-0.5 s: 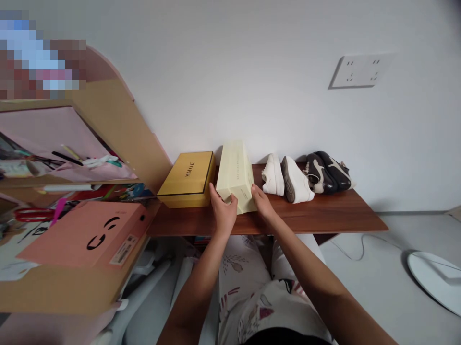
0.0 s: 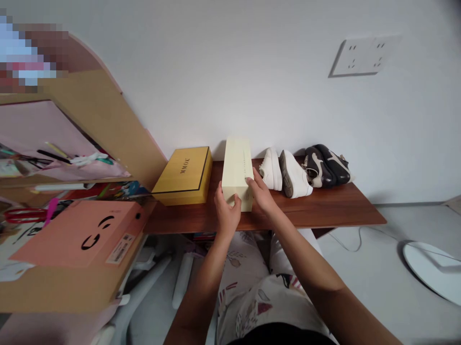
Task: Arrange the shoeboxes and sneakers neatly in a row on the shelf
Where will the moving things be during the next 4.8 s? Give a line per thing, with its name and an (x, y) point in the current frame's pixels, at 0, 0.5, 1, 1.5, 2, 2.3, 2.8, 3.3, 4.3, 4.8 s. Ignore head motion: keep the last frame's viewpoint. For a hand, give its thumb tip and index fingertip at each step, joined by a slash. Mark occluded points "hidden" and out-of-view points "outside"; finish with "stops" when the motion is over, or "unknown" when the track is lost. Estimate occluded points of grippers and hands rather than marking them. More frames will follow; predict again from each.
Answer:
white sneaker: (294, 176) (294, 176) (294, 176) (294, 176) (294, 176) (294, 176) (295, 175) (296, 167) (289, 167) (289, 169)
left hand: (234, 197)/(221, 184) (226, 196)/(229, 194) (214, 194)/(211, 193) (219, 190)/(213, 188) (219, 183)/(213, 183) (220, 190)/(208, 187) (283, 187)/(262, 176) (287, 186)/(277, 170) (282, 188)/(279, 175) (307, 185)/(304, 170)

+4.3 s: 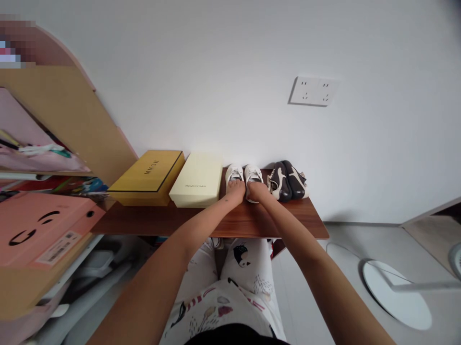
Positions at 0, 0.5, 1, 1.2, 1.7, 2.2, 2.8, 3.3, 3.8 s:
left hand: (244, 198)/(243, 186) (265, 197)/(264, 183) (288, 196)/(282, 188) (287, 197)/(285, 188) (283, 196)/(284, 191) (284, 194)/(284, 191) (276, 209)/(283, 201) (172, 225)/(174, 221) (130, 185)/(127, 187)
right hand: (248, 200)/(248, 189) (277, 186)/(279, 180) (296, 189)/(300, 188) (297, 192)/(300, 185) (294, 195)/(295, 189) (293, 195)/(293, 190) (279, 199)/(272, 189) (196, 226)/(199, 224) (201, 187)/(204, 188)

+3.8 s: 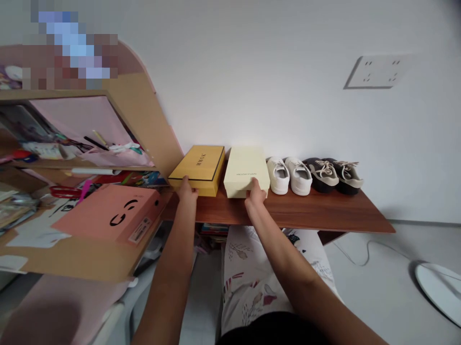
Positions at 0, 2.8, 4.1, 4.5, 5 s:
black sneaker with beige laces: (347, 176) (355, 168) (349, 173) stops
left hand: (190, 177)/(187, 179) (339, 184)/(334, 178) (182, 205)/(193, 204) (170, 212)/(166, 213) unknown
right hand: (255, 178)/(255, 180) (353, 178)/(359, 179) (376, 190)/(379, 189) (293, 194)/(293, 194) (207, 185)/(213, 175)

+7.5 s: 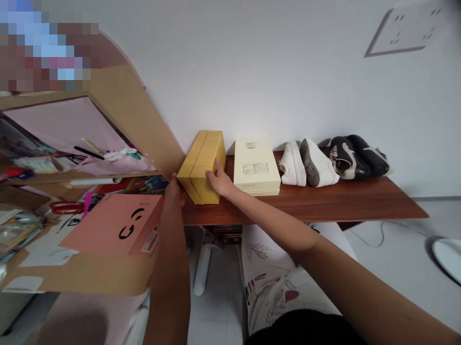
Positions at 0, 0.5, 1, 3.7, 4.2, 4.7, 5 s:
right hand: (207, 172)/(216, 162) (216, 173)/(216, 166) unknown

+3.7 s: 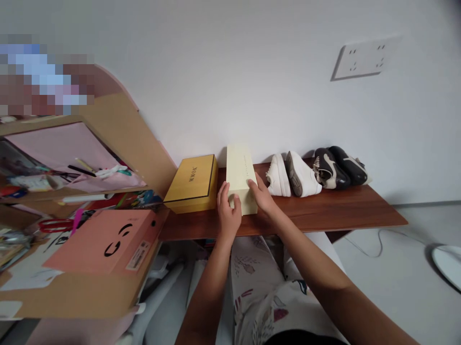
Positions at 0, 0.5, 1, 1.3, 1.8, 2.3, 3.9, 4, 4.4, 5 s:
white sneaker: (303, 175) (303, 175) (303, 175) (303, 175) (303, 175) (303, 175) (294, 170) (292, 170) (293, 174) (293, 175)
left hand: (237, 196)/(230, 184) (233, 202)/(237, 202) (223, 200)/(223, 200) (224, 199)/(222, 197) (223, 196)/(222, 193) (225, 205)/(220, 204) (281, 193)/(283, 183) (280, 193)/(282, 183) (298, 189)/(297, 174) (340, 187)/(335, 178)
right hand: (249, 179)/(247, 172) (270, 179)/(264, 172) (259, 193)/(258, 188) (260, 195)/(256, 192) (260, 192)/(255, 189) (285, 197)/(284, 192) (298, 193)/(296, 181) (296, 193)/(293, 181) (327, 174)/(331, 166) (350, 174)/(355, 169)

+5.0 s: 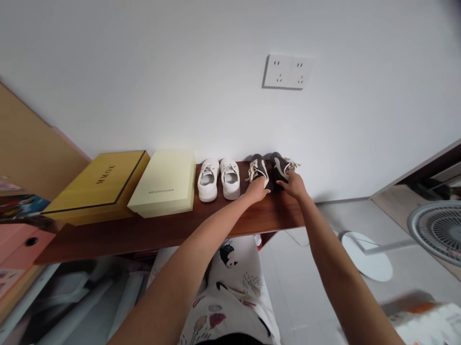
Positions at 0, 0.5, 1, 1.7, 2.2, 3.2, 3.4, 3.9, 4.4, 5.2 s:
black sneaker with beige laces: (282, 169) (275, 169) (273, 170) (274, 176) (274, 176) (274, 176) (274, 176) (274, 176) (274, 176) (280, 170)
left hand: (268, 193)/(265, 184) (263, 193)/(265, 184) (264, 191)/(267, 181) (205, 213)/(206, 205) (70, 204)/(68, 212) (114, 219)/(112, 224) (94, 215)/(95, 216) (215, 194)/(217, 185) (206, 189)/(205, 183) (265, 178)/(263, 177)
right hand: (277, 181)/(282, 176) (274, 187)/(275, 179) (272, 187)/(275, 179) (226, 206)/(230, 198) (173, 198)/(176, 204) (153, 222)/(148, 220) (155, 229)/(147, 223) (224, 188)/(232, 182) (244, 192)/(249, 190) (294, 180)/(293, 182)

